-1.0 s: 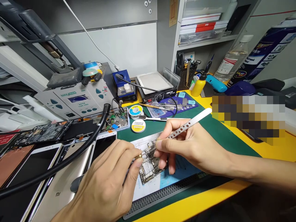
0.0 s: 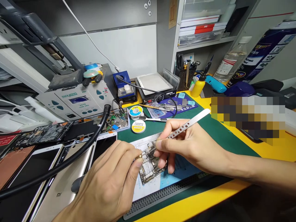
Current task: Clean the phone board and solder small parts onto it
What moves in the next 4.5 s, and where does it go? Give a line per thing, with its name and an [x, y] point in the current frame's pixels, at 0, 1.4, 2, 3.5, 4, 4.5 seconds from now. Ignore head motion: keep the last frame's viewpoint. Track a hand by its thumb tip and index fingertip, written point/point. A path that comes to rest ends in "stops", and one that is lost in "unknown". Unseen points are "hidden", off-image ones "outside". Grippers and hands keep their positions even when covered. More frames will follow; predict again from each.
perforated metal tweezers: [183, 128] [183, 128] [183, 127] [162, 133] [162, 131] [178, 123]
slim precision tool with brass collar: [138, 157] [139, 157] [139, 156] [139, 155] [139, 155] [134, 152]
left hand: [135, 160]/[144, 160] [135, 160]/[143, 164] [136, 160]/[143, 162] [135, 159]/[143, 158] [135, 158]/[143, 158] [132, 156]/[139, 153]
right hand: [148, 153]/[166, 144] [149, 153]/[165, 145] [149, 153]/[165, 144] [165, 132]/[166, 132] [167, 128]/[169, 127] [182, 120]/[183, 117]

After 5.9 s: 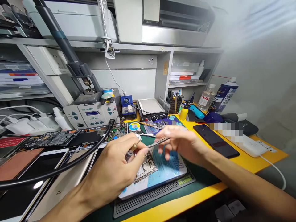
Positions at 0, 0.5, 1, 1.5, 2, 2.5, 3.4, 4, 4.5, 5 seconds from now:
perforated metal tweezers: [159, 142] [157, 145] [151, 153] [149, 155] [145, 156] [144, 158] stops
slim precision tool with brass collar: [131, 152] [128, 154] [135, 156] [137, 159] [138, 162] stops
left hand: [144, 147]/[144, 159] [145, 153]/[140, 154] [133, 158]/[138, 160] [133, 160]/[141, 160] [133, 162]/[140, 165] stops
right hand: [164, 130]/[160, 138] [156, 152]/[149, 154] [163, 156]/[152, 154] [164, 156]/[150, 154] [164, 158]/[148, 156] [163, 162]/[147, 160] [163, 161]/[146, 159] [164, 162]/[146, 158] [163, 160]/[146, 158] [163, 160]/[145, 157]

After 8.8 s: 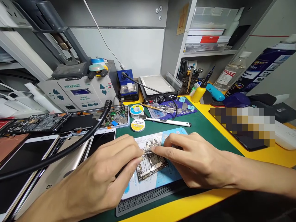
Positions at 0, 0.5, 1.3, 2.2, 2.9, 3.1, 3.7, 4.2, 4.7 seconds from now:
right hand: [176, 153]/[153, 150] [174, 153]/[152, 148] [171, 153]/[152, 150] stops

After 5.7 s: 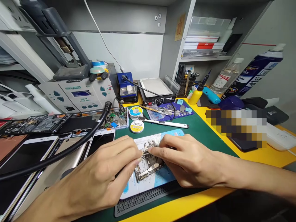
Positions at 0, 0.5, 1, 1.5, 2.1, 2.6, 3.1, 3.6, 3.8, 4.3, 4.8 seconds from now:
perforated metal tweezers: [147, 152] [148, 152] [148, 152] [148, 152] [147, 153] [147, 153] [147, 153] [148, 152] [147, 153] [149, 151] [152, 140]
left hand: [136, 157]/[145, 164] [137, 158]/[145, 163] [137, 157]/[140, 168] [136, 158]/[145, 163] [138, 157]/[146, 162] [138, 158]/[146, 163] [139, 157]/[146, 163] [138, 158]/[147, 163] [137, 157]/[146, 163] [138, 158]/[145, 165] [138, 157]/[146, 162]
right hand: [169, 157]/[149, 152] [168, 155]/[150, 151] [168, 155]/[150, 153] [168, 155]/[150, 152] [168, 156]/[149, 154] [168, 157]/[149, 153] [169, 156]/[151, 153] [168, 156]/[150, 151] [169, 157]/[150, 153] [168, 156]/[151, 151] [166, 148]/[153, 147]

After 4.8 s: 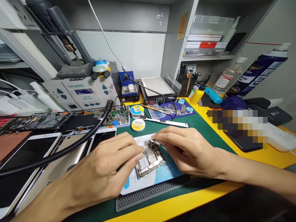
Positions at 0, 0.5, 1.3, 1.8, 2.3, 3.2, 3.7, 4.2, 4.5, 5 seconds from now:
perforated metal tweezers: [153, 139] [153, 141] [148, 149] stops
phone logic board with metal shields: [149, 158] [147, 163] stops
right hand: [166, 147]/[153, 145] [167, 146]/[155, 143] [166, 152]/[151, 150] [165, 153]/[151, 152] [165, 153]/[150, 152] [164, 154]/[150, 150] [164, 153]/[150, 151] stops

